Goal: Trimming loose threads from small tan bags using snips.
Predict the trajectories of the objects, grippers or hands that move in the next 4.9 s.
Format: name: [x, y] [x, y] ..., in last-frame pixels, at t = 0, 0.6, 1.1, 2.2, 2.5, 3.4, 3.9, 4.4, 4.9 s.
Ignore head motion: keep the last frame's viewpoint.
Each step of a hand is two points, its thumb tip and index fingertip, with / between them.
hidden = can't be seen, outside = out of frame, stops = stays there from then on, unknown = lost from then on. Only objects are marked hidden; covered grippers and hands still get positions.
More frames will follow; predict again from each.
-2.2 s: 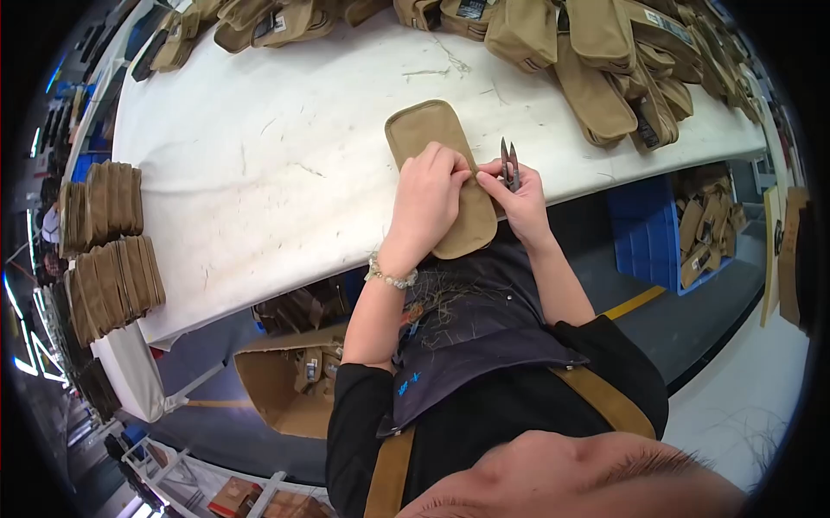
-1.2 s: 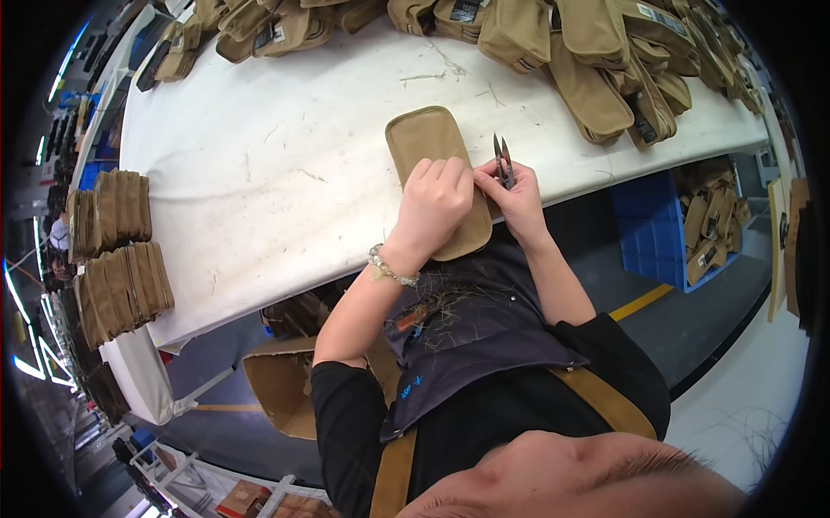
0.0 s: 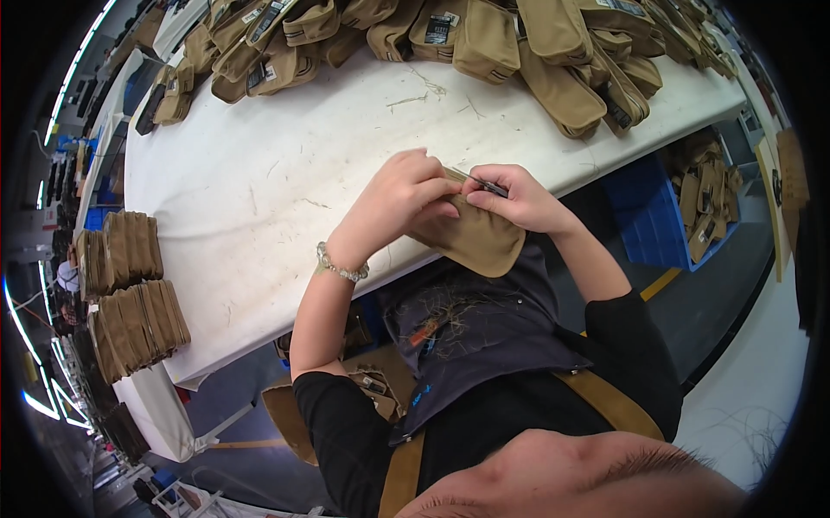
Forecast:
tan zippered pouch: [456, 220] [436, 212] [445, 210] [435, 212] [427, 205] [394, 242] [370, 252] stops
dark metal thread snips: [485, 184] [502, 246] [473, 242] [541, 198] [505, 207] [464, 220] [460, 258] [461, 266] [494, 237]
left hand: [449, 211]/[454, 189] [435, 234]/[428, 227] [435, 241]/[429, 229] [413, 216]/[400, 217] [390, 206]/[379, 209] [409, 257]/[372, 217] [398, 276]/[355, 247] [405, 292]/[358, 267] [401, 289]/[358, 265]
right hand: [471, 194]/[469, 195] [479, 250]/[495, 219] [460, 252]/[475, 226] [541, 201]/[526, 178] [471, 218]/[496, 202] [454, 236]/[459, 205] [450, 265]/[441, 244] [453, 276]/[444, 258] [515, 247]/[487, 246]

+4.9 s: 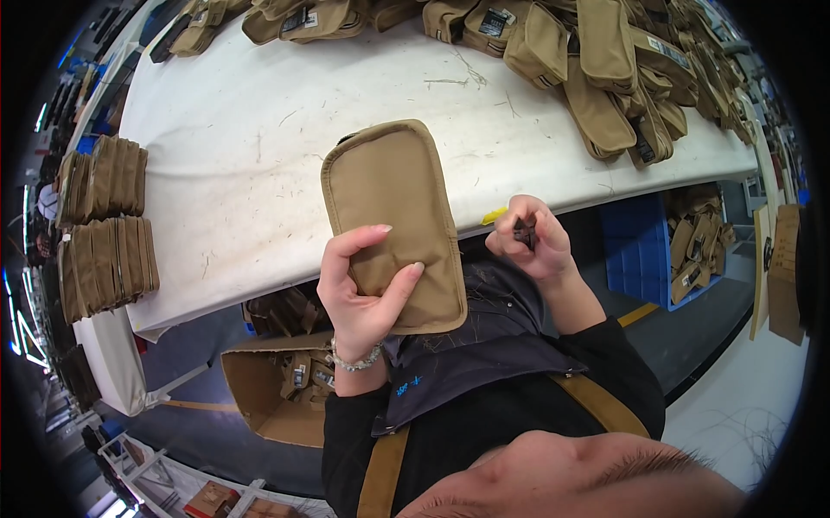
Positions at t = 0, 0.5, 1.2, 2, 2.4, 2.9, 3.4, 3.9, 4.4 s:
tan zippered pouch: [394, 227] [391, 224] [396, 228] [394, 230] [398, 231] [402, 242] [407, 250] stops
dark metal thread snips: [524, 232] [488, 222] [480, 228] [480, 234] [480, 237] [482, 244] [485, 248] [477, 254] [474, 257]
left hand: [417, 267]/[379, 231] [422, 267]/[397, 238] [427, 275]/[412, 251] [420, 275]/[401, 248] [422, 278]/[407, 251] [425, 291]/[408, 266] [426, 297]/[402, 271] [424, 301]/[386, 280] [421, 304]/[372, 284]
right hand: [541, 246]/[515, 240] [492, 231]/[483, 202] [490, 234]/[479, 211] [490, 243]/[480, 218] [492, 246]/[478, 220] [486, 252]/[476, 233] [485, 259]/[476, 240] [479, 264]/[474, 247] [473, 271]/[472, 249]

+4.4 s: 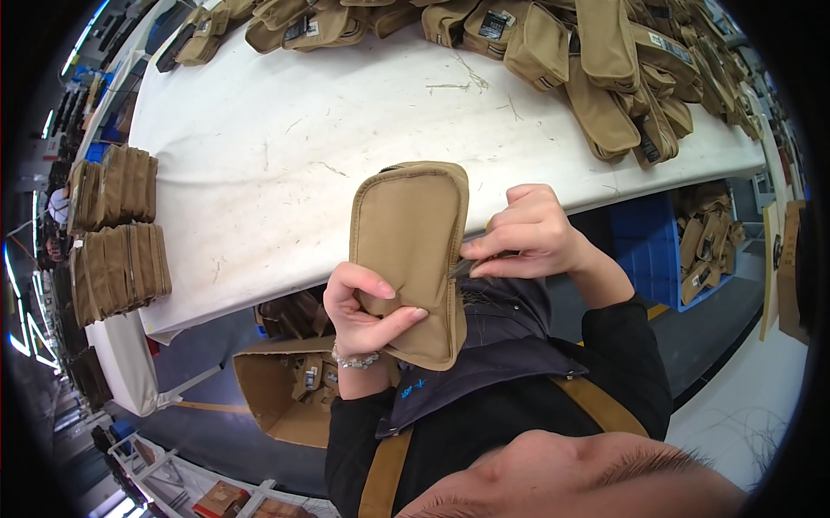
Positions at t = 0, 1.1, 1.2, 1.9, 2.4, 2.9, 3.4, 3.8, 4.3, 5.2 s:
tan zippered pouch: [410, 262] [433, 225] [438, 225] [439, 208] [424, 217] stops
dark metal thread snips: [475, 263] [484, 184] [486, 181] [487, 200] [435, 243] [425, 246] [420, 247] [422, 246] [488, 185] [465, 224]
left hand: [422, 310]/[374, 290] [408, 224]/[399, 205] [416, 222]/[407, 206] [410, 239]/[426, 238] [397, 254]/[417, 225] [401, 263]/[422, 231] [404, 262]/[426, 236] [404, 264]/[424, 238] [397, 253]/[419, 223] [359, 206]/[369, 199]
right hand: [474, 277]/[473, 256] [443, 207]/[465, 181] [444, 202]/[467, 177] [437, 203]/[464, 172] [428, 259]/[418, 219] [420, 262]/[438, 232] [420, 260]/[439, 234] [420, 261]/[439, 238] [486, 184]/[473, 170] [431, 223]/[462, 198]

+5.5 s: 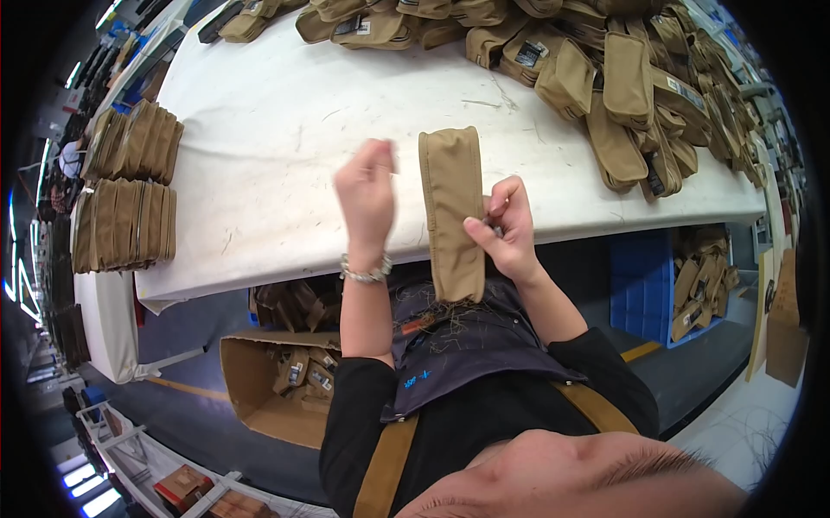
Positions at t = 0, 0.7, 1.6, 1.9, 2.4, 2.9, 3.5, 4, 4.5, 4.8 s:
tan zippered pouch: [453, 214] [453, 212] [437, 225] [434, 232] [440, 235] [439, 235] [433, 236] [437, 237] [439, 233] [429, 222]
dark metal thread snips: [494, 227] [526, 186] [496, 238] [491, 245] [490, 253] [494, 246] [488, 255] [483, 257] [485, 254] [558, 209]
left hand: [385, 144]/[390, 170] [428, 199]/[448, 209] [418, 221]/[436, 226] [412, 226]/[431, 230] [413, 232]/[438, 227] [404, 236]/[432, 225] [401, 235]/[428, 227] [404, 231]/[435, 224] [405, 229]/[431, 221] [392, 212]/[419, 207]
right hand: [464, 223]/[495, 206] [504, 189]/[507, 171] [499, 246]/[491, 215] [497, 254]/[489, 222] [483, 258]/[480, 230] [485, 259]/[489, 234] [482, 264]/[482, 240] [476, 268]/[480, 245] [479, 269]/[481, 247] [572, 208]/[527, 222]

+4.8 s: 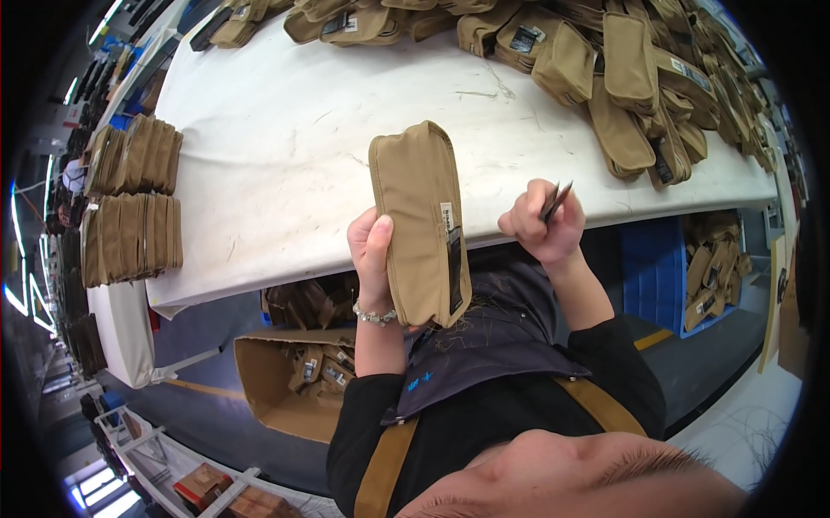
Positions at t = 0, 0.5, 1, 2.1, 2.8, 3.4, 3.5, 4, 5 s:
tan zippered pouch: [420, 224] [402, 214] [402, 203] [416, 195] [416, 194] [408, 192] [410, 191] [426, 202] [404, 216]
dark metal thread snips: [554, 205] [486, 205] [487, 218] [504, 215] [514, 206] [516, 213] [517, 215] [511, 205] [504, 199]
left hand: [381, 217]/[410, 209] [357, 203]/[391, 193] [349, 195]/[383, 184] [374, 199]/[389, 215] [371, 208]/[394, 201] [363, 205]/[388, 203] [364, 204]/[389, 204] [384, 212]/[395, 232] [398, 226]/[406, 241]
right hand: [569, 203]/[521, 220] [468, 213]/[478, 217] [451, 233]/[471, 226] [464, 223]/[487, 218] [479, 214]/[496, 209] [479, 236]/[502, 212] [479, 240]/[503, 212] [467, 220]/[492, 208] [465, 220]/[492, 205]

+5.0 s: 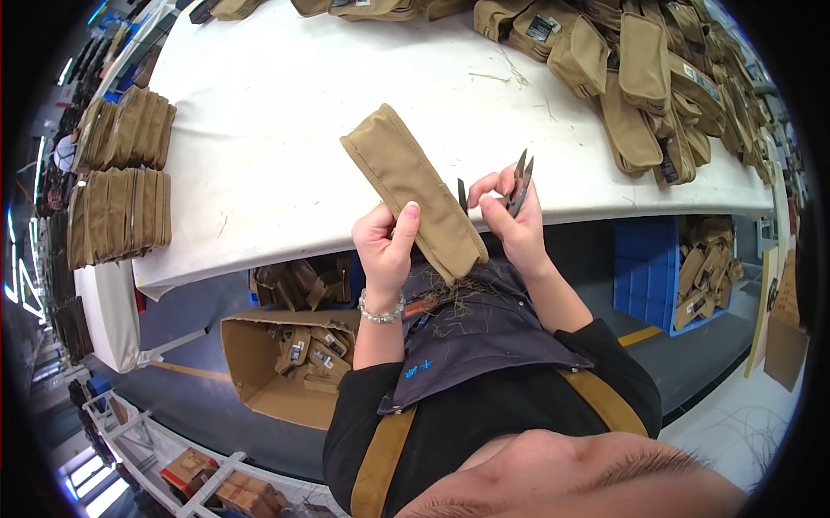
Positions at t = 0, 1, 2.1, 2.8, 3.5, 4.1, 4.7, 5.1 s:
tan zippered pouch: [415, 194] [432, 182] [432, 197] [443, 203] [421, 208] [424, 208] [421, 202] [412, 181]
dark metal thread snips: [519, 184] [506, 161] [511, 144] [492, 107] [480, 153] [474, 157] [462, 150] [447, 121]
left hand: [409, 204]/[414, 220] [444, 237]/[431, 249] [396, 189]/[398, 218] [427, 213]/[406, 221] [386, 183]/[403, 207] [382, 175]/[411, 174] [379, 169]/[409, 164] [365, 152]/[396, 139]
right hand: [478, 203]/[506, 190] [470, 181]/[493, 172] [446, 181]/[492, 147] [450, 129]/[476, 112] [439, 193]/[471, 164] [445, 191]/[467, 170] [431, 169]/[454, 157] [415, 135]/[436, 127]

